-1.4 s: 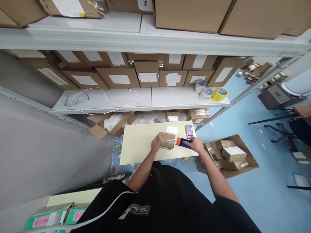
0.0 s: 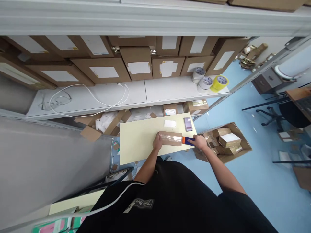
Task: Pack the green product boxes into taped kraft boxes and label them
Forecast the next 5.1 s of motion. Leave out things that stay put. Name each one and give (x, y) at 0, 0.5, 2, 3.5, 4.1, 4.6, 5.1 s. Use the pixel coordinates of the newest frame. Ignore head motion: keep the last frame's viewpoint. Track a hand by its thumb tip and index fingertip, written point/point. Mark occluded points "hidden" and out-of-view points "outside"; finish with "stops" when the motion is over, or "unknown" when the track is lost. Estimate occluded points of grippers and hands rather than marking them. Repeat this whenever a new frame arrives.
small taped kraft box: (170, 138) (159, 137) (159, 135) (157, 137) (155, 131) stops
orange and blue tape dispenser: (189, 141) (172, 137) (180, 138) (183, 140) stops
left hand: (161, 135)/(159, 132) (149, 133)/(145, 131) (152, 132)/(151, 130) (151, 133)/(149, 129) (154, 138)/(149, 132) (157, 138)/(146, 133) (156, 138)/(146, 133)
right hand: (188, 140)/(192, 140) (173, 135)/(179, 137) (181, 139)/(183, 139) (162, 136)/(162, 138) (165, 133)/(166, 128) (171, 126)/(176, 125) (174, 125)/(177, 122)

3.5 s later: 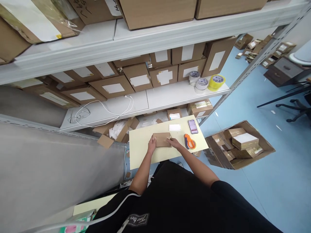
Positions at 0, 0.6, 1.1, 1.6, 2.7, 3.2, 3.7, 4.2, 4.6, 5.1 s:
white adhesive label: (174, 127) (174, 127) (175, 127) (177, 126) (183, 127) (179, 132) (165, 128) (167, 133) (181, 145) (176, 147)
left hand: (155, 136)/(153, 133) (159, 142)/(154, 136) (162, 141)/(153, 137) (162, 141)/(152, 137) (174, 126)/(173, 126) (176, 127)/(176, 128) (169, 132)/(167, 131) (171, 138)/(169, 135) (181, 146)/(179, 142) (176, 144)/(176, 144)
right hand: (165, 138)/(166, 141) (168, 136)/(169, 130) (175, 128)/(180, 128) (179, 127)/(181, 125) (190, 127)/(190, 129) (183, 133)/(186, 134) (174, 139)/(174, 139) (178, 144)/(177, 144) (183, 146)/(181, 147) (177, 147)/(177, 148)

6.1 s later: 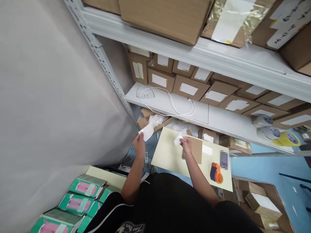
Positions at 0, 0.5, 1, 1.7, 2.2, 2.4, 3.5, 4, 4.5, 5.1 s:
small taped kraft box: (194, 150) (194, 150) (194, 150) (194, 150) (190, 147) (188, 147) (221, 163) (231, 182) (244, 205) (244, 205)
white adhesive label: (178, 139) (159, 130) (187, 140) (195, 147) (194, 148) (192, 147) hidden hidden hidden hidden
left hand: (145, 132)/(149, 135) (144, 136)/(146, 138) (183, 150)/(182, 144) (191, 151)/(191, 152) (194, 153)/(192, 150) (192, 156)/(189, 150) (230, 176)/(230, 163) (276, 210)/(271, 201) outside (287, 198)/(280, 190)
right hand: (180, 138)/(183, 139) (159, 126)/(159, 128) (189, 145)/(188, 146) (197, 153)/(200, 148) (200, 154)/(201, 153) (197, 155)/(196, 155) (245, 190)/(246, 185) (281, 222)/(277, 217) outside (299, 215)/(298, 208)

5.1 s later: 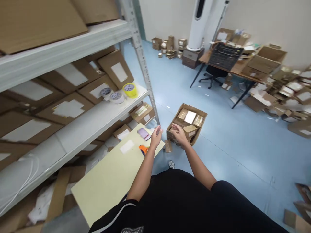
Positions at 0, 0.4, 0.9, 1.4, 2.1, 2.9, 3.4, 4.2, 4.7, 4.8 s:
orange and blue tape dispenser: (144, 150) (144, 150) (145, 152) (130, 153) (91, 182) (94, 162) (98, 145) (97, 122) stops
left hand: (162, 129)/(161, 125) (130, 148)/(129, 144) (123, 169)/(124, 165) (102, 179)/(105, 173) (44, 215)/(57, 200) (52, 179)/(62, 178) (26, 190)/outside (52, 216)/(32, 217) outside outside
right hand: (171, 130)/(171, 124) (141, 141)/(140, 137) (142, 157)/(144, 155) (130, 161)/(132, 156) (91, 196)/(91, 186) (93, 173)/(96, 161) (99, 152)/(99, 143) (94, 133)/(87, 126) (75, 228)/(65, 225) outside

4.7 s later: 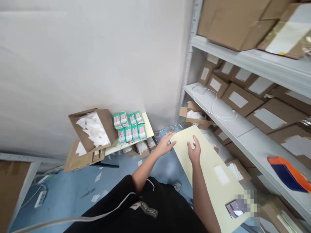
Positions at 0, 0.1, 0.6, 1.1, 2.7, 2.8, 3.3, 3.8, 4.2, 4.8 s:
green product box with pink picture: (132, 119) (132, 119) (132, 119) (132, 119) (128, 117) (129, 117) (158, 121) (196, 151) (199, 154) (200, 153)
left hand: (175, 142)/(176, 133) (163, 140)/(164, 132) (112, 139)/(113, 132) (120, 132)/(119, 127) (124, 122)/(123, 118) (126, 122)/(124, 117) (152, 128)/(153, 120) (195, 152)/(195, 146) (193, 157)/(199, 151) (200, 151)/(206, 148)
right hand: (189, 142)/(192, 136) (173, 140)/(176, 133) (126, 135)/(129, 128) (124, 129)/(125, 124) (126, 120)/(128, 117) (127, 119)/(130, 116) (154, 126)/(158, 123) (195, 156)/(198, 155) (195, 159)/(201, 157) (197, 154)/(202, 156)

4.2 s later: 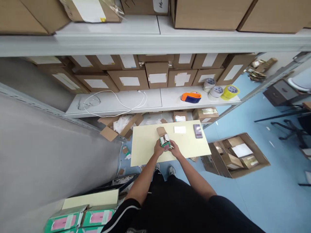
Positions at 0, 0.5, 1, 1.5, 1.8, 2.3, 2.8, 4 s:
green product box with pink picture: (165, 142) (165, 141) (164, 141) (163, 142) (163, 143) (162, 142) (164, 142) (172, 154)
pale green tumbler: hidden hidden hidden hidden hidden (163, 140) (172, 133) (173, 134)
left hand: (166, 149)/(163, 140) (163, 140)/(163, 133) (164, 140)/(165, 136) (161, 146)/(164, 136) (163, 147)/(164, 136) (164, 147)/(164, 138) (166, 149)/(163, 134) (177, 128)/(163, 111)
right hand: (168, 149)/(168, 142) (165, 144)/(168, 140) (165, 142)/(166, 140) (168, 143)/(168, 139) (165, 144)/(164, 139) (162, 144)/(165, 139) (174, 127)/(177, 123) (173, 145)/(180, 122)

